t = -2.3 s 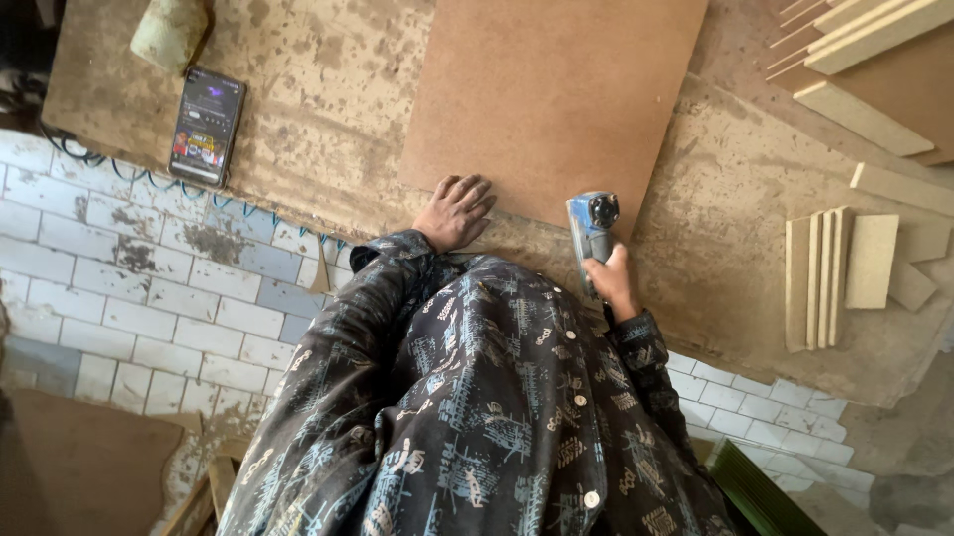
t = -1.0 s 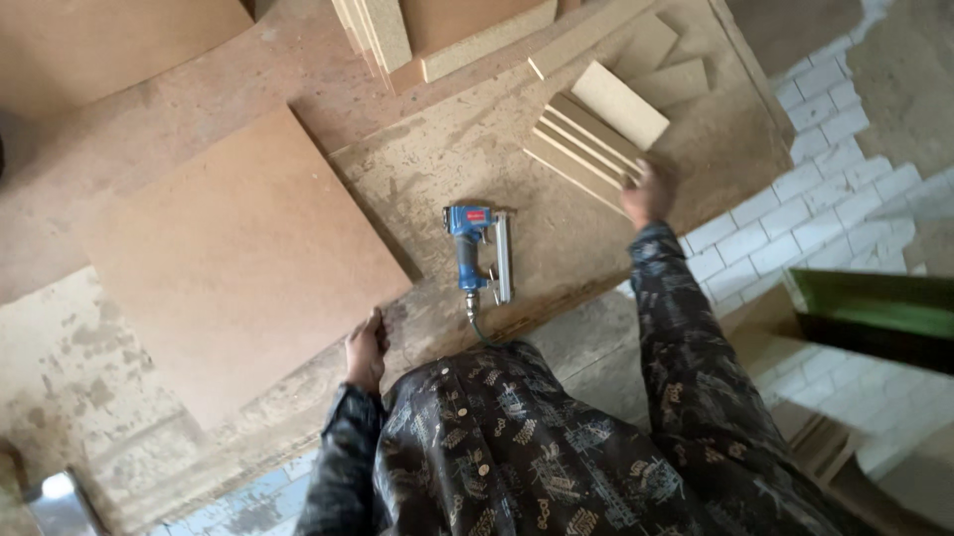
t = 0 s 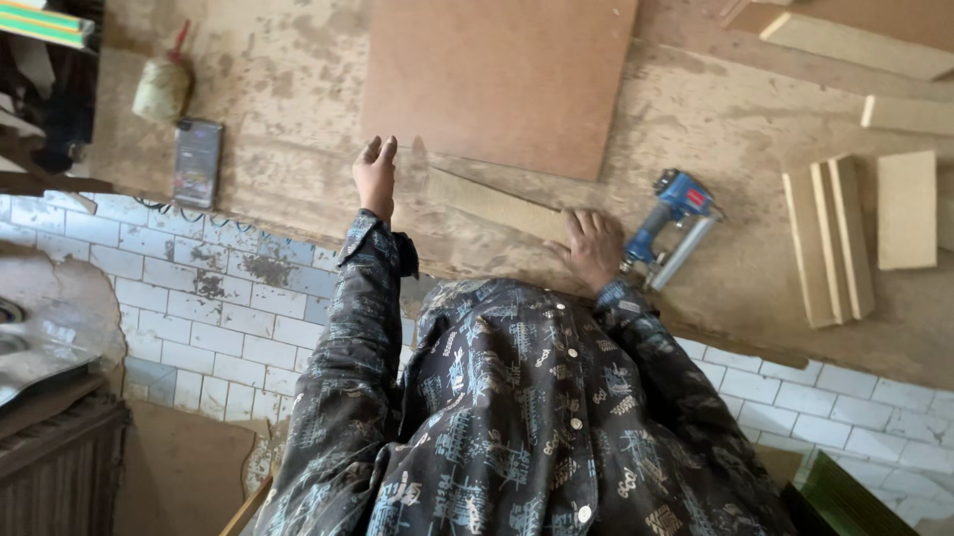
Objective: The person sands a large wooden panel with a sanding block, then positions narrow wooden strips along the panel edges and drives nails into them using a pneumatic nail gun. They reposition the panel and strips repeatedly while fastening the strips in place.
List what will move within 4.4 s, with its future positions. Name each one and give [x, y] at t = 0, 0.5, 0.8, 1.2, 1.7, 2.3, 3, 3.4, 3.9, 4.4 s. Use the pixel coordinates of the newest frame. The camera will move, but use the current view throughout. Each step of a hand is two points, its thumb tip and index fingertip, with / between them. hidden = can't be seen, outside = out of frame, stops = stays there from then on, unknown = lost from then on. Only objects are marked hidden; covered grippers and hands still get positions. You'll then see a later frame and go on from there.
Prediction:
blue pneumatic nail gun: [674, 223] [674, 223] [674, 223] [674, 223] [674, 223] [656, 230] [528, 218] [557, 227] [677, 219] [680, 229]
square brown wooden panel: [499, 60] [493, 58] [502, 85] [508, 94] [510, 87] [511, 87] [511, 87] [511, 87] [518, 80] [475, 82]
narrow wooden strip: [499, 205] [470, 198] [470, 198] hidden hidden hidden hidden hidden hidden hidden
left hand: [396, 130]/[380, 125] [396, 133]/[371, 102] [410, 196]/[387, 156] [416, 201]/[393, 166] [420, 201]/[396, 167] [489, 215]/[493, 175] [494, 219]/[502, 172] [493, 218]/[500, 172] [420, 129]/[392, 107] [386, 176]/[387, 196]
right hand: [547, 245]/[568, 207] [584, 187]/[605, 152] [573, 238]/[600, 209] [577, 237]/[602, 220] [575, 234]/[603, 220] [632, 240]/[662, 236] [540, 257]/[551, 251] [563, 259]/[575, 256] [642, 233]/[688, 215] [542, 228]/[580, 196]

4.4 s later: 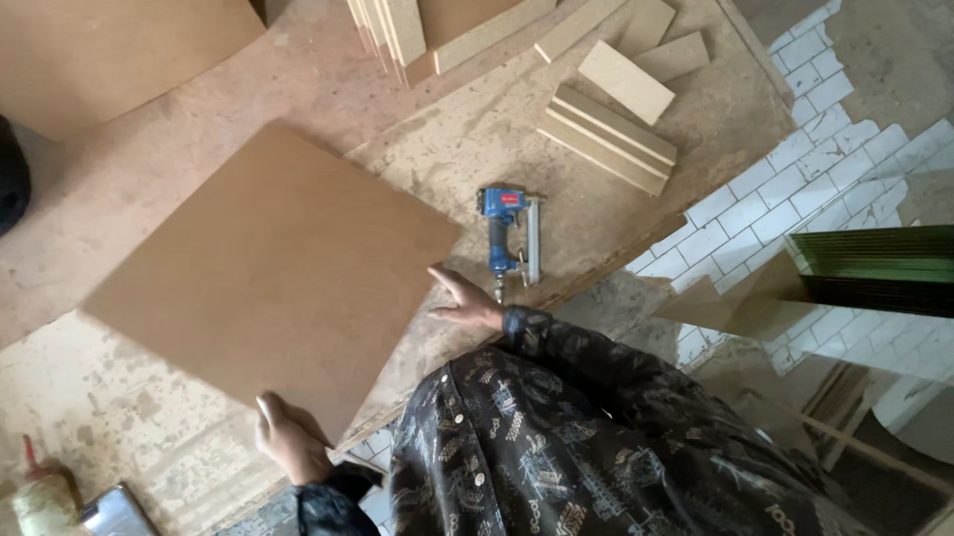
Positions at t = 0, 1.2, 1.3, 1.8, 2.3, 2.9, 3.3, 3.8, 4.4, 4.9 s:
blue pneumatic nail gun: [508, 231] [508, 231] [508, 231] [508, 231] [508, 231] [508, 231] [508, 231] [508, 231] [508, 217] [425, 270]
square brown wooden panel: [276, 275] [268, 237] [270, 232] [284, 226] [275, 222] [275, 232] [273, 235] [263, 235] [247, 235] [247, 235]
narrow wooden strip: [614, 125] [525, 189] [476, 251] [359, 324] [350, 308] [350, 308] [350, 308] hidden hidden hidden
left hand: [281, 394]/[296, 406] [352, 303]/[364, 304] [346, 296]/[356, 297] [309, 377]/[272, 379] [315, 357]/[261, 352] [295, 358]/[261, 359] [305, 356]/[265, 361] [297, 354]/[261, 359] [335, 336]/[289, 321] [354, 317]/[328, 306]
right hand: [432, 308]/[435, 262] [569, 219]/[570, 207] [535, 256]/[532, 244] [425, 307]/[403, 265] [414, 262]/[410, 213] [417, 256]/[421, 223] [419, 255]/[423, 226] [417, 252]/[422, 224] [504, 236]/[524, 203] [447, 276]/[444, 258]

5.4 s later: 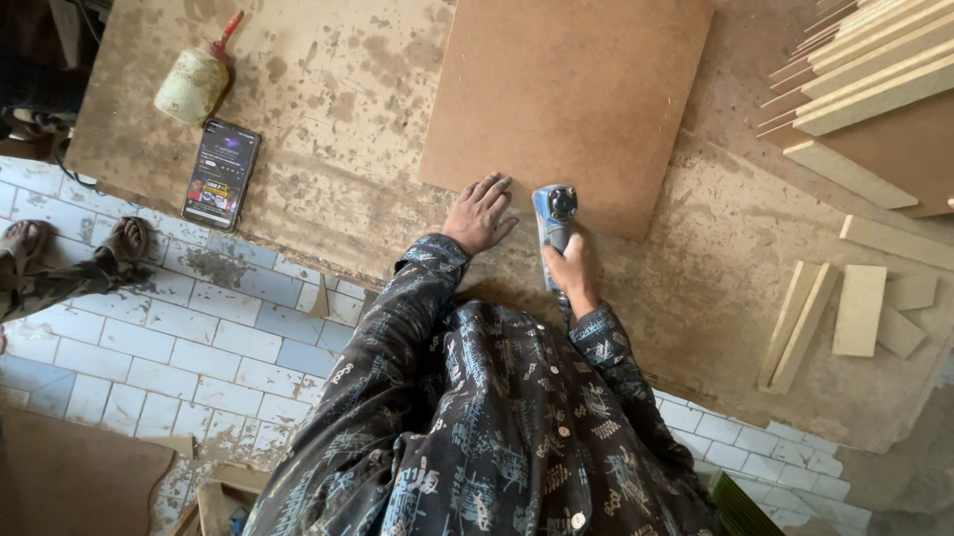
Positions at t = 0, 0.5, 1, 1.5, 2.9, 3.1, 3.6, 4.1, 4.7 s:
blue pneumatic nail gun: [555, 226] [590, 234] [674, 270] [666, 278] stops
square brown wooden panel: [566, 97] [566, 97] [568, 84] [575, 141] outside stops
narrow wooden strip: [805, 328] [805, 328] [805, 328] [805, 328] [805, 328] [805, 328] [802, 310] [629, 229] [497, 204]
left hand: [514, 221]/[506, 195] [513, 221]/[507, 195] [440, 148]/[411, 125] [439, 189]/[426, 155] [871, 54]/[827, 32] [704, 112]/[679, 76] [548, 223]/[536, 192] [538, 234]/[533, 203] outside
right hand: [547, 246]/[555, 246] [580, 248]/[587, 253] [629, 255]/[665, 251] [577, 206]/[565, 196] outside [862, 262]/[853, 251] [755, 344]/[759, 343] [617, 297]/[614, 283] [531, 245]/[552, 214]

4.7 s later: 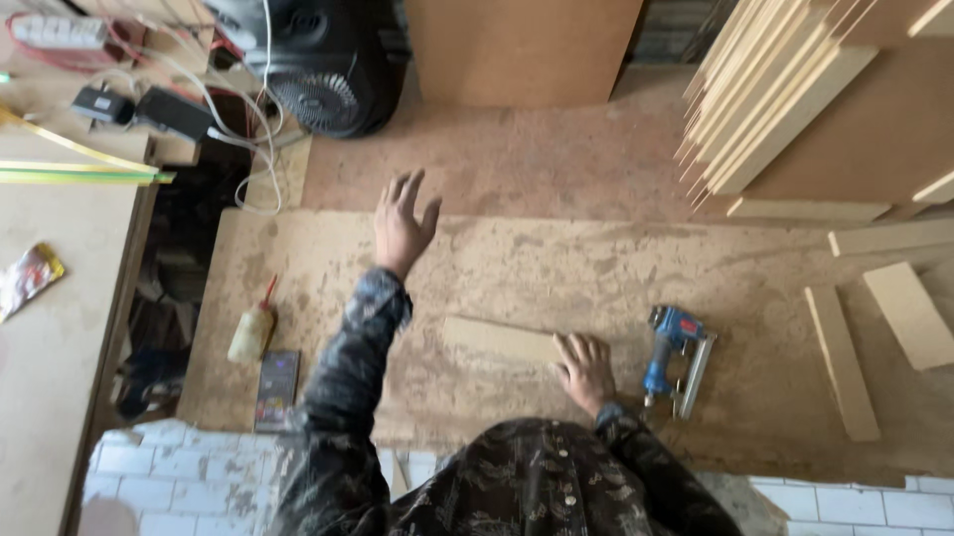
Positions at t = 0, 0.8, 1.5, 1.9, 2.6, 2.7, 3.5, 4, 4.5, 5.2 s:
blue pneumatic nail gun: [675, 354] [675, 354] [675, 354] [675, 354] [675, 354] [675, 354] [675, 354] [675, 354] [686, 346] [537, 379]
square brown wooden panel: [522, 45] [518, 2] [433, 21] [372, 142] [521, 276] stops
narrow wooden strip: [504, 341] [506, 351] [506, 331] [507, 351] [521, 376] [521, 376] hidden hidden hidden hidden
left hand: [438, 201]/[422, 171] outside [382, 118]/[376, 128] [288, 240]/[294, 250] [455, 389]/[417, 353] [460, 404]/[424, 364] [457, 385]/[431, 371] [456, 384]/[428, 365] [520, 393]/[508, 343] [523, 386]/[517, 346]
right hand: [552, 365]/[558, 332] [555, 379]/[562, 347] [550, 354]/[557, 324] [562, 370]/[564, 344] [610, 388]/[637, 359] [610, 388]/[639, 353] [609, 380]/[629, 364] [607, 381]/[631, 363] [665, 349]/[726, 324] [545, 390]/[560, 388]

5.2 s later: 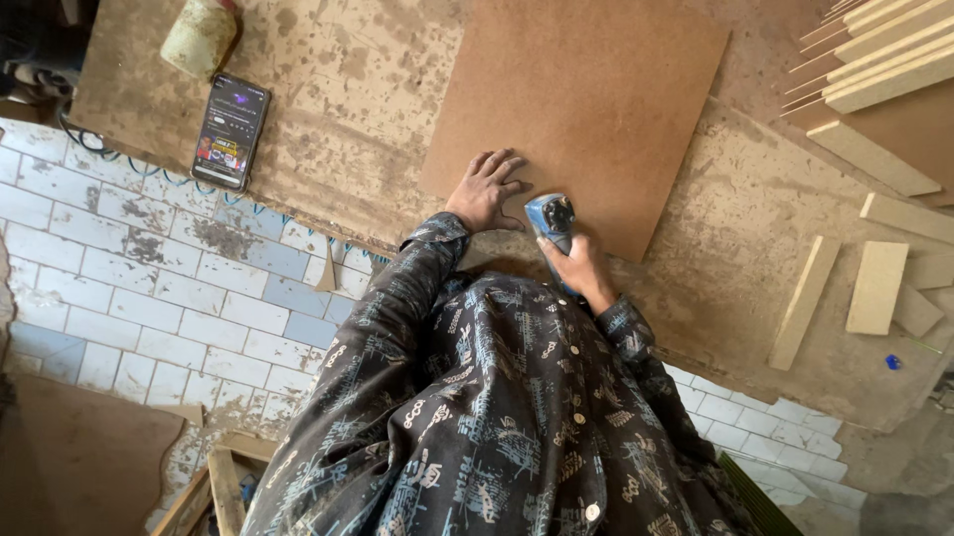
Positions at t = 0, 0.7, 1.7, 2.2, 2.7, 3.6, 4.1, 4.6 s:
blue pneumatic nail gun: [552, 228] [610, 244] [699, 271] stops
square brown wooden panel: [574, 116] [574, 116] [515, 78] [602, 76] [605, 79] [605, 79] [602, 85] [597, 103]
narrow wooden strip: [803, 302] [803, 302] [803, 302] [800, 283] [702, 218] [539, 231] [546, 212] [546, 212]
left hand: [517, 230]/[527, 186] [517, 229]/[529, 184] [461, 177]/[454, 194] [551, 197]/[548, 201] [520, 211]/[520, 210] [463, 203]/[447, 150] [474, 187]/[452, 124] [460, 195]/[453, 155]
right hand: [541, 241]/[552, 244] [596, 248]/[616, 259] [685, 241]/[719, 237] [756, 319]/[767, 323] [699, 287]/[667, 268] [575, 275]/[609, 242] [595, 241]/[654, 209] [597, 253]/[643, 226]

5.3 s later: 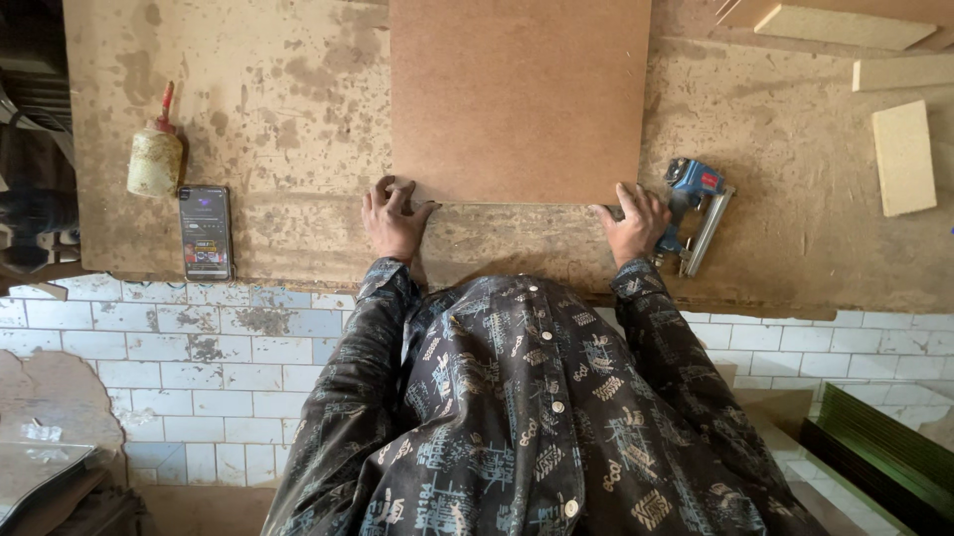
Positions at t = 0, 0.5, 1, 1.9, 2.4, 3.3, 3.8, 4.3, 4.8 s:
blue pneumatic nail gun: [695, 208] [697, 203] [638, 212] [581, 215] [683, 187] [696, 208] [696, 208] hidden hidden
square brown wooden panel: [517, 86] [515, 82] [515, 82] [515, 82] [517, 64] [474, 116] [604, 153] hidden hidden
left hand: [432, 207]/[410, 187] [450, 203]/[431, 174] [501, 217]/[497, 187] [502, 214]/[496, 190] [440, 170]/[410, 145] [499, 246]/[495, 254] [649, 303]/[660, 292] [627, 247]/[637, 238] [632, 249]/[642, 238]
right hand: [594, 207]/[620, 182] [629, 208]/[676, 186] [626, 217]/[634, 212] [574, 226]/[592, 234] [654, 201]/[690, 187] [613, 222]/[631, 208] [665, 355]/[669, 362] [685, 305]/[669, 315] [714, 267]/[697, 290]

